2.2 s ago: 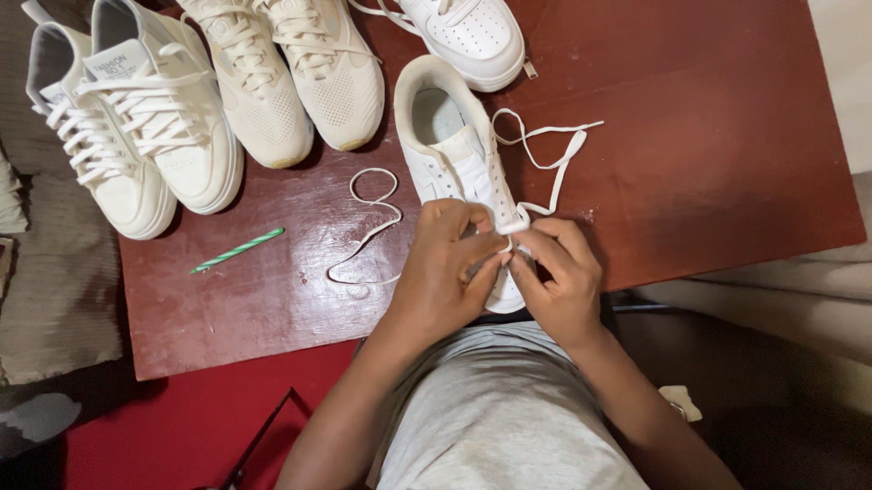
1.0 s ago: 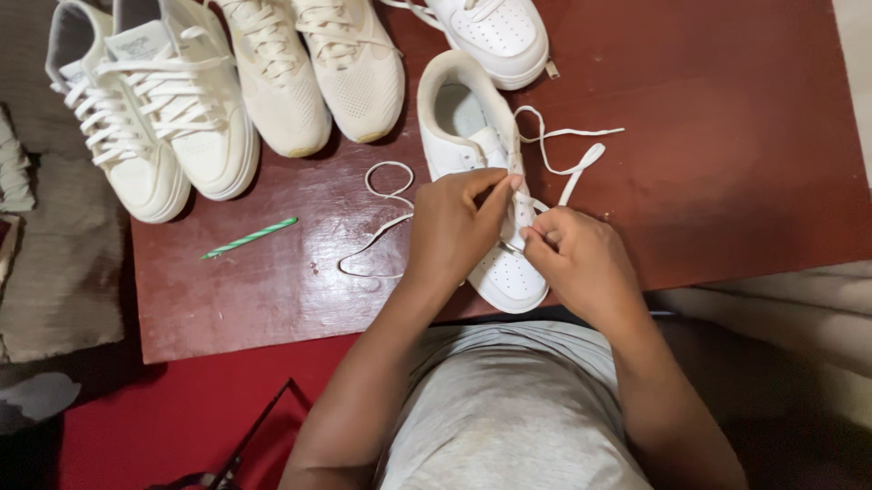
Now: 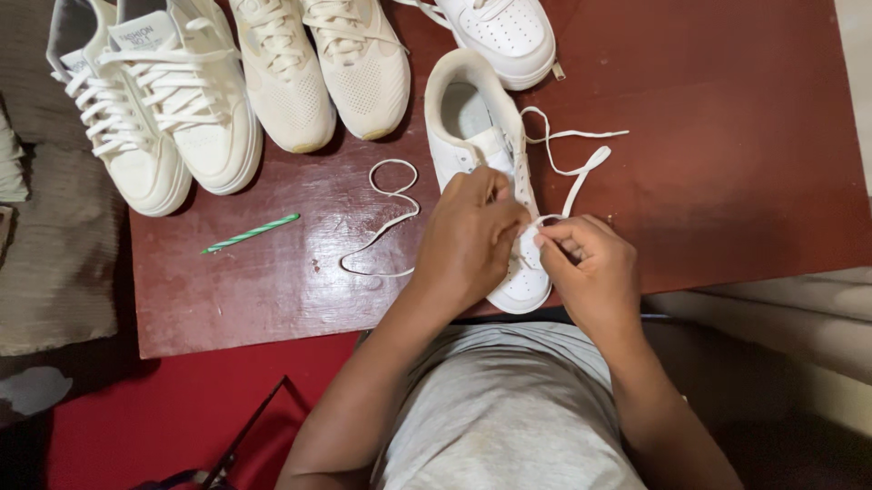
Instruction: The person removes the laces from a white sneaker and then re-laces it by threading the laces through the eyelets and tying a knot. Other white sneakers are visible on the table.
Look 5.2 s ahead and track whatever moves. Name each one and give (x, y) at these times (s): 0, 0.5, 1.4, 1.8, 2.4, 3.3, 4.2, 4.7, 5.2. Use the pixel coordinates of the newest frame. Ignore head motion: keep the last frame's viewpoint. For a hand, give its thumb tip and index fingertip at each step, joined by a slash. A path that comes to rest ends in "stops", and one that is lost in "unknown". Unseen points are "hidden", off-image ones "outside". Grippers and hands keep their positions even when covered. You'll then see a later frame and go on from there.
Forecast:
flat white shoelace: (535, 225) (515, 198) (534, 221) (532, 214) (543, 230) (547, 235) (542, 215) (554, 223) (540, 224)
left hand: (517, 228)/(522, 211) (504, 190)/(481, 141) (522, 211)/(504, 155) (519, 210)/(512, 176) (518, 210)/(520, 186) (533, 209)/(518, 190) (528, 212)/(519, 202) (525, 209)/(516, 199) (533, 209)/(522, 198)
right hand: (535, 239)/(542, 231) (538, 240)/(547, 236) (542, 253)/(561, 255) (535, 249)/(542, 256) (547, 267)/(567, 260) (613, 270)/(610, 285) (539, 235)/(548, 228) (670, 209)/(686, 217) (545, 230)/(551, 229)

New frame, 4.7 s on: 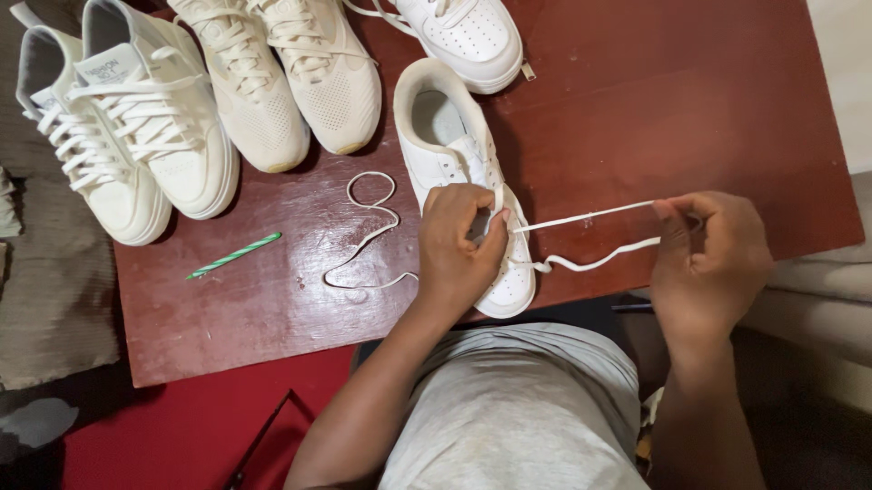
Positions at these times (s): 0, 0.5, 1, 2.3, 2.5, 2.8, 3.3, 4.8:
flat white shoelace: (531, 227) (517, 229) (531, 225) (518, 231) (523, 239) (536, 250) (528, 255) (529, 179)
left hand: (503, 215)/(493, 205) (510, 214)/(498, 204) (508, 214)/(501, 198) (507, 246)/(505, 179) (506, 247)/(504, 179) (509, 247)/(504, 178) (464, 259)/(487, 213) (466, 245)/(487, 195)
right hand: (647, 207)/(664, 214) (524, 234)/(530, 233) (650, 183)/(662, 183) (523, 238)/(520, 222) (532, 242)/(527, 226) (585, 234)/(588, 220) (553, 189)/(560, 166) (689, 16)/outside

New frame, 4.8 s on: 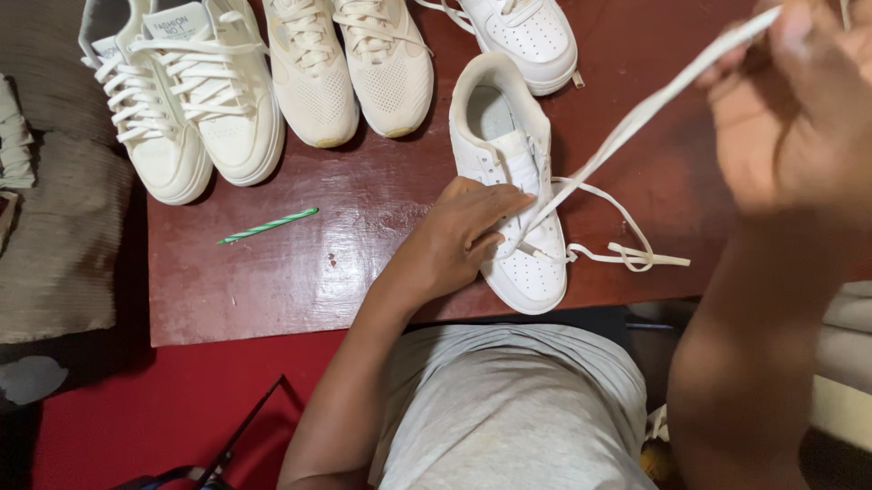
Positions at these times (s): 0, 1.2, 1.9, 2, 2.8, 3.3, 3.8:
flat white shoelace: (572, 185) (563, 213) (552, 216) (552, 216) (547, 215) (550, 212) (554, 209)
left hand: (500, 244)/(529, 196) (491, 246)/(527, 209) (506, 254)/(526, 215) (507, 253)/(526, 214) (525, 257)/(536, 229) (495, 244)/(525, 206) (497, 246)/(519, 211)
right hand: (761, 43)/(780, 7) (571, 206)/(590, 190) (536, 247)/(542, 232) (531, 252)/(538, 236) (536, 253)/(545, 242) (519, 263)/(526, 246) (540, 232)/(558, 223)

